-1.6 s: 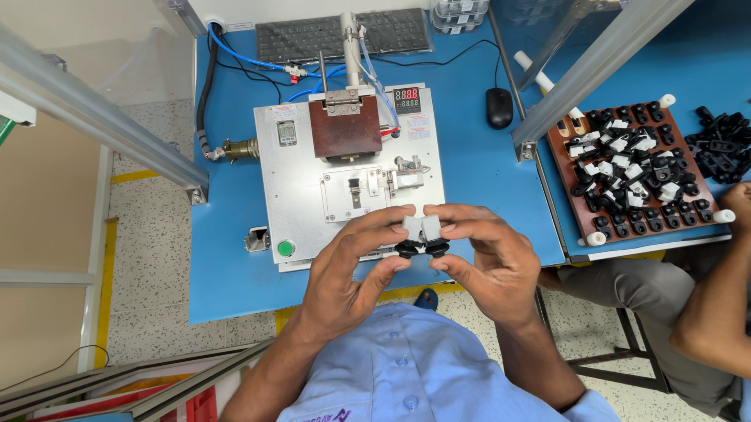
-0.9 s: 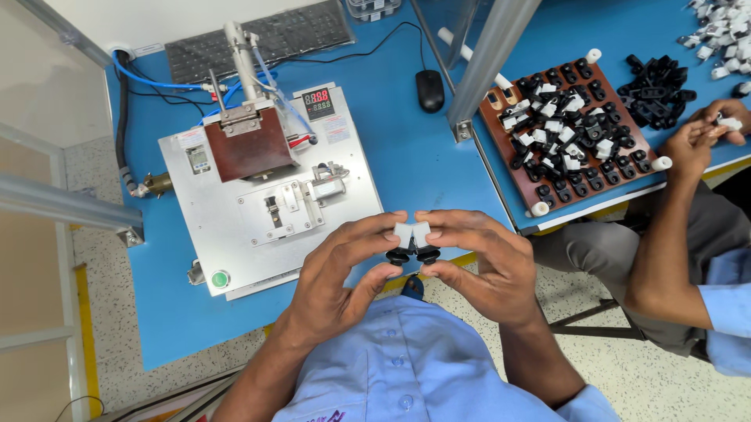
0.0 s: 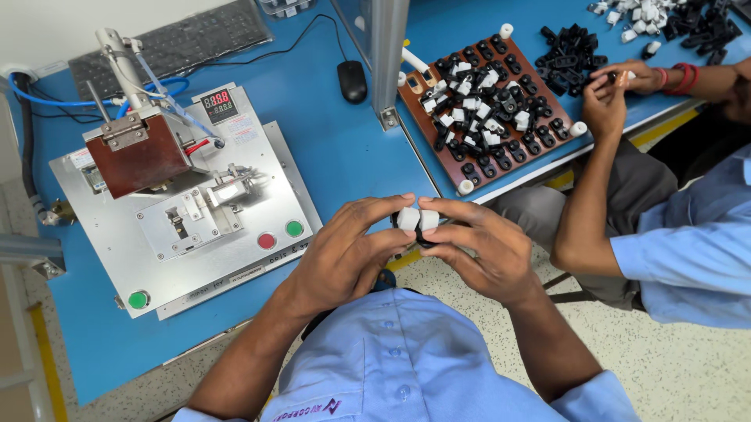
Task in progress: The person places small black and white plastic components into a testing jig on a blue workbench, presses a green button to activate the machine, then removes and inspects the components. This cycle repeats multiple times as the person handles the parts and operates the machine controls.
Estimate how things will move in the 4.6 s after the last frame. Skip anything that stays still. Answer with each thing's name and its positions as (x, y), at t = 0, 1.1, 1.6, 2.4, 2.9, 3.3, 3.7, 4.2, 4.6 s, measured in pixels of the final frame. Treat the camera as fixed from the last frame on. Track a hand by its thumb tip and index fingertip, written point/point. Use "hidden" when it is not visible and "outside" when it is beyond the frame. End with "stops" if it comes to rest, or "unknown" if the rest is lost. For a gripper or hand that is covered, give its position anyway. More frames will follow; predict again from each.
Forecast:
black and white plastic component: (406, 219) outside hidden hidden hidden hidden hidden hidden hidden
black and white plastic component: (428, 225) outside hidden hidden hidden hidden hidden hidden hidden
black and white plastic component: hidden hidden hidden (465, 147) (440, 58) (178, 233) (194, 228) (193, 225) (189, 235)
left hand: (403, 252)/(407, 233) outside outside (161, 295)/(139, 299) (157, 281)/(158, 306) (154, 278)/(152, 301) (143, 294)/(154, 298) (132, 306)/(150, 302) (141, 300)/(156, 306)
right hand: (423, 251)/(431, 228) outside outside (453, 147)/(457, 131) (435, 75)/(449, 36) (161, 239)/(149, 219) (176, 232)/(180, 209) (178, 224)/(175, 217) (173, 235)/(168, 232)

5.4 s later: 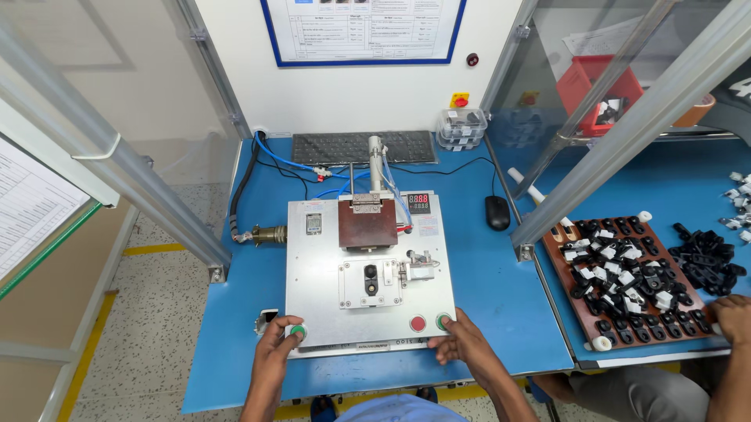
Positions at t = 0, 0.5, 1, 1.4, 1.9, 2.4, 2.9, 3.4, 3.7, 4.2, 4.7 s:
left hand: (300, 335)/(303, 325) (300, 337)/(306, 328) (306, 314)/(300, 302) (368, 286)/(370, 280) (373, 281)/(362, 257) (372, 277)/(364, 255) (371, 292)/(378, 285) (297, 340)/(285, 327) (304, 339)/(287, 327) (313, 332)/(295, 302) (372, 292)/(360, 267)
right hand: (446, 318)/(441, 311) (445, 319)/(441, 319) (446, 321)/(443, 322) (433, 333)/(440, 319) (432, 335)/(440, 318) (432, 335)/(440, 322) (434, 337)/(442, 320) (443, 320)/(442, 320) (443, 319)/(443, 315) (446, 318)/(446, 314) (420, 323)/(452, 325)

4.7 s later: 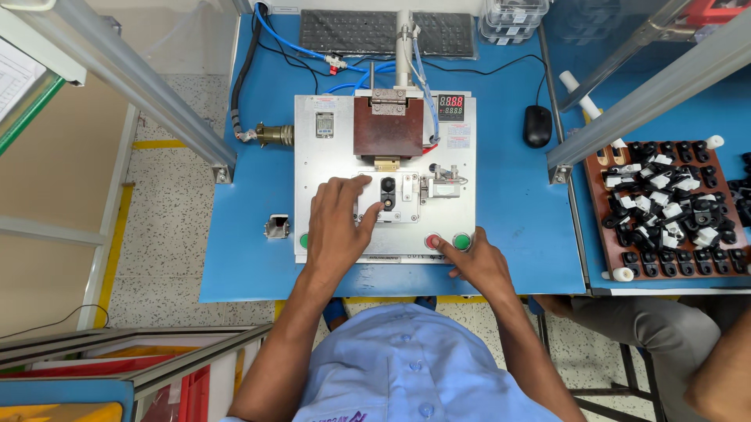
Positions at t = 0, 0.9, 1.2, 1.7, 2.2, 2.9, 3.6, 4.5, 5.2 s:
black and white plastic component: (387, 193) (430, 202) (439, 218) (442, 223) (453, 213) (473, 205) (474, 193) (498, 264) (502, 257)
black and white plastic component: hidden hidden hidden hidden hidden hidden hidden (593, 209) (563, 242)
left hand: (379, 207)/(366, 178) (425, 220)/(419, 193) (436, 239)/(433, 211) (447, 246)/(441, 218) (463, 233)/(458, 209) (486, 219)/(488, 193) (485, 181)/(501, 163) (521, 260)/(531, 254) (513, 262)/(524, 262)
right hand: (429, 241)/(462, 243) (441, 248)/(462, 228) (450, 242)/(463, 223) (451, 245)/(461, 225) (449, 246)/(459, 226) (449, 248)/(458, 228) (474, 248)/(474, 229) (603, 211)/(621, 208) (596, 250)/(599, 243)

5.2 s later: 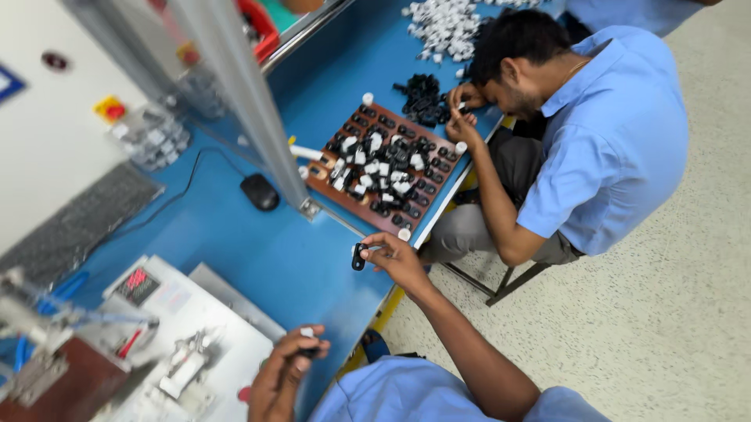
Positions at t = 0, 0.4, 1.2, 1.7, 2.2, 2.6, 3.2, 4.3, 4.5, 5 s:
black and white plastic component: (309, 343) outside outside outside outside outside outside hidden hidden hidden
black and white plastic component: (359, 256) (314, 279) outside outside outside outside outside outside outside outside
left hand: (300, 359)/(312, 343) outside outside outside outside outside outside outside outside outside
right hand: (364, 257)/(365, 247) (304, 284)/(299, 272) outside outside outside outside (252, 377)/(252, 363) (252, 407)/(259, 380) (257, 405)/(263, 374) (266, 402)/(271, 370)

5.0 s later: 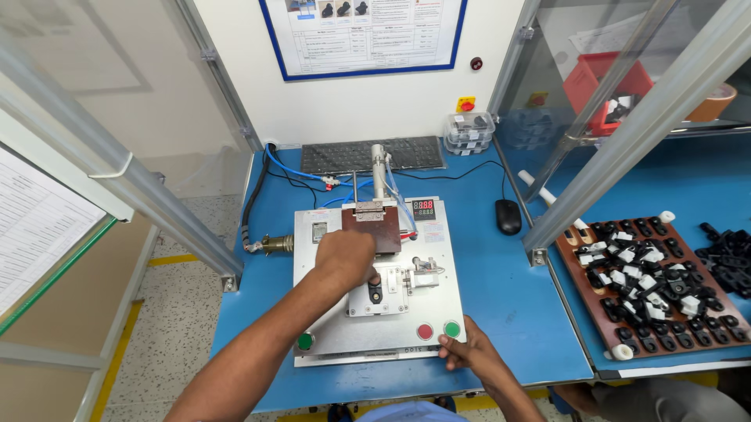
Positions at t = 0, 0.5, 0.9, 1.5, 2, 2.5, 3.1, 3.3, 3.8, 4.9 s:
black and white plastic component: hidden hidden (273, 342) (287, 332) (301, 322) (355, 285) (366, 284) (378, 324) (379, 334) (402, 312)
black and white plastic component: (374, 288) (378, 283) (375, 281) (375, 281) (375, 281) (374, 280) (396, 277) (417, 316) (421, 336) (422, 312)
left hand: (372, 283)/(360, 264) (379, 274)/(363, 265) (311, 333)/(285, 337) (299, 329)/(287, 312) (329, 316)/(317, 310) (381, 283)/(368, 268) (402, 285)/(391, 267) (421, 329)/(418, 310) (402, 335)/(398, 317) (404, 334)/(406, 316)
right hand: (436, 336)/(445, 321) (439, 332)/(446, 319) (442, 320)/(446, 319) (449, 320)/(443, 317) (422, 325)/(447, 324) (419, 327)/(451, 325) (436, 342)/(460, 318) (455, 336)/(454, 308) (419, 347)/(415, 328) (421, 328)/(417, 306)

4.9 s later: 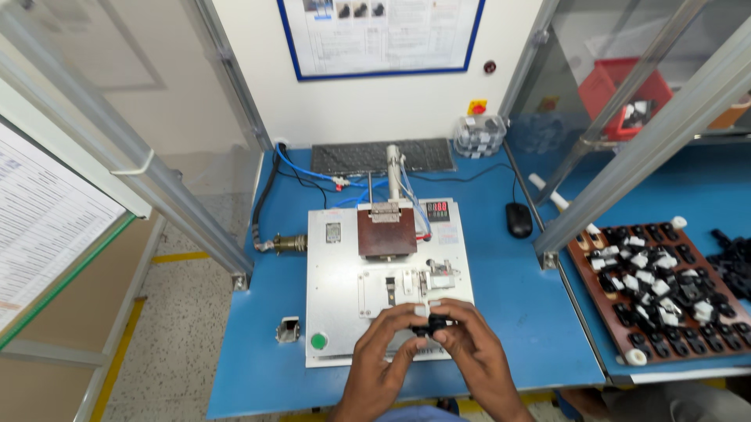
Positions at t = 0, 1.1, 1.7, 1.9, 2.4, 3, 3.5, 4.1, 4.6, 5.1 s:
black and white plastic component: (420, 320) (432, 318) (438, 320) (441, 319) (462, 319) (553, 337) (553, 332) (483, 360) (315, 328) hidden
black and white plastic component: (438, 320) (454, 320) (457, 322) (461, 323) (478, 325) (558, 339) (557, 344) (480, 377) (323, 331) hidden
left hand: (424, 343)/(424, 325) (432, 344)/(421, 317) (439, 346)/(425, 315) (441, 345)/(428, 315) (460, 343)/(454, 311) (540, 341)/(544, 351) (550, 344)/(554, 331) (500, 358)/(499, 361) (324, 343)/(324, 316) unknown
right hand: (439, 336)/(434, 314) (454, 350)/(465, 316) (456, 352)/(471, 319) (461, 353)/(475, 318) (477, 354)/(494, 316) (570, 349)/(572, 348) (568, 359)/(574, 343) (648, 291)/(624, 265) (652, 325)/(656, 314) (493, 293)/(497, 272)

